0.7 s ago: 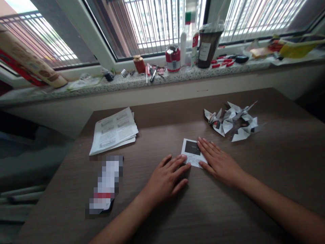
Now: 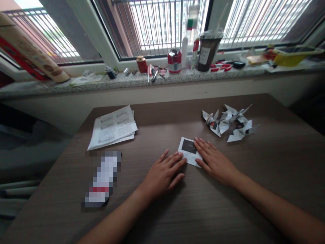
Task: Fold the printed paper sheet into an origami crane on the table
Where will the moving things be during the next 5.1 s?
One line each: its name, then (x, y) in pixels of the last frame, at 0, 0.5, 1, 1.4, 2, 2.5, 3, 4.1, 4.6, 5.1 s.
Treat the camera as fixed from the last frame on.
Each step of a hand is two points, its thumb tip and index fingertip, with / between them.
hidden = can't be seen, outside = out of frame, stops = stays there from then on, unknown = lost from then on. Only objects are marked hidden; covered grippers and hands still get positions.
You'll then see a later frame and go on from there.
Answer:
folded printed paper square: (190, 152) (184, 152) (180, 151) (179, 152) (183, 156) stops
left hand: (184, 176)/(188, 160) (181, 171)/(183, 155) (182, 170)/(184, 154) (181, 171)/(183, 156) (183, 176)/(187, 160) (183, 178)/(188, 162) (182, 181)/(189, 165) (183, 187)/(189, 177) (183, 186)/(189, 177) (182, 188)/(190, 181)
right hand: (196, 160)/(194, 141) (194, 166)/(188, 149) (194, 170)/(185, 156) (195, 172)/(185, 162) (201, 159)/(194, 154) (201, 159)/(195, 157) (198, 156)/(193, 155) (189, 150)/(192, 151) (187, 150)/(190, 150) (185, 150)/(188, 151)

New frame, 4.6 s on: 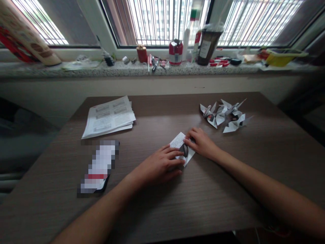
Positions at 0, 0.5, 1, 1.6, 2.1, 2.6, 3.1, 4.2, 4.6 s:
left hand: (181, 173)/(187, 165) (181, 174)/(187, 168) (180, 176)/(188, 171) (181, 177)/(190, 162) (181, 174)/(188, 154) (183, 173)/(186, 155) (182, 172)/(187, 155) (180, 173)/(189, 162) (180, 176)/(189, 163)
right hand: (184, 140)/(187, 141) (183, 141)/(186, 141) (183, 141)/(186, 141) (183, 141)/(186, 141) (189, 146)/(185, 141) (191, 154)/(183, 143) (191, 156)/(182, 145) stops

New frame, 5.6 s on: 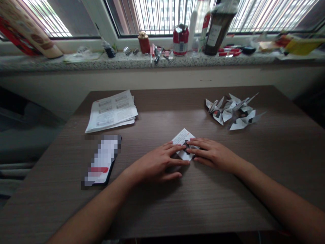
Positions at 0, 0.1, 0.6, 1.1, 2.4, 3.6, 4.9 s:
left hand: (180, 177)/(191, 165) (180, 177)/(190, 165) (182, 180)/(191, 165) (181, 182)/(191, 166) (183, 174)/(192, 157) (185, 171)/(191, 154) (186, 168)/(190, 151)
right hand: (196, 159)/(186, 151) (196, 159)/(186, 151) (195, 157)/(186, 150) (194, 154)/(185, 144) (193, 154)/(185, 143) (194, 151)/(185, 143) (193, 143)/(194, 144)

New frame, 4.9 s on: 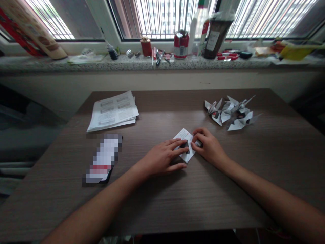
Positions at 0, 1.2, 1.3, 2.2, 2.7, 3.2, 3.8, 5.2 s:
left hand: (185, 167)/(190, 151) (185, 159)/(188, 146) (185, 159)/(188, 145) (183, 160)/(188, 148) (183, 161)/(190, 151) (182, 167)/(191, 156) (181, 167)/(191, 157) (184, 170)/(193, 156)
right hand: (193, 143)/(194, 144) (196, 161)/(187, 149) (196, 165)/(187, 154) (200, 171)/(189, 159) (199, 169)/(188, 159) (198, 159)/(190, 143) (194, 150)/(189, 133) (188, 148)/(183, 132)

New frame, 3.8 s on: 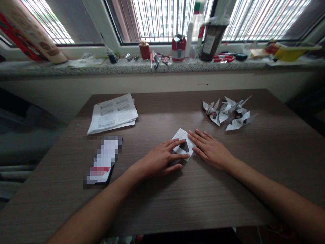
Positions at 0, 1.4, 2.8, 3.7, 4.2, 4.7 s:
folded printed paper square: (183, 144) (181, 144) (182, 144) (178, 139) stops
left hand: (181, 168)/(190, 157) (183, 170)/(191, 156) (181, 169)/(189, 159) (178, 160)/(183, 152) (171, 152)/(175, 147) (171, 147)/(175, 146)
right hand: (192, 150)/(188, 134) (187, 148)/(181, 132) (187, 151)/(182, 132) (190, 149)/(183, 141) (190, 150)/(183, 141) (187, 152)/(183, 144)

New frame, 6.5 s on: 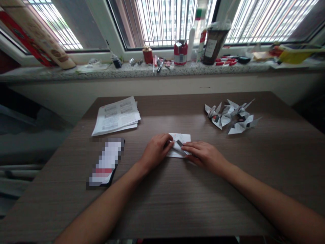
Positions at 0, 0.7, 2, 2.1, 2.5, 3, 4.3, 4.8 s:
left hand: (173, 143)/(172, 143) (173, 141)/(172, 143) (184, 162)/(187, 149) (184, 162)/(187, 149) (183, 162)/(187, 149) (183, 163)/(188, 150) (181, 169)/(190, 159) (182, 174)/(190, 161)
right hand: (187, 157)/(181, 150) (186, 160)/(179, 152) (192, 153)/(185, 144) (193, 153)/(185, 144) (192, 154)/(184, 145) (192, 153)/(183, 147) stops

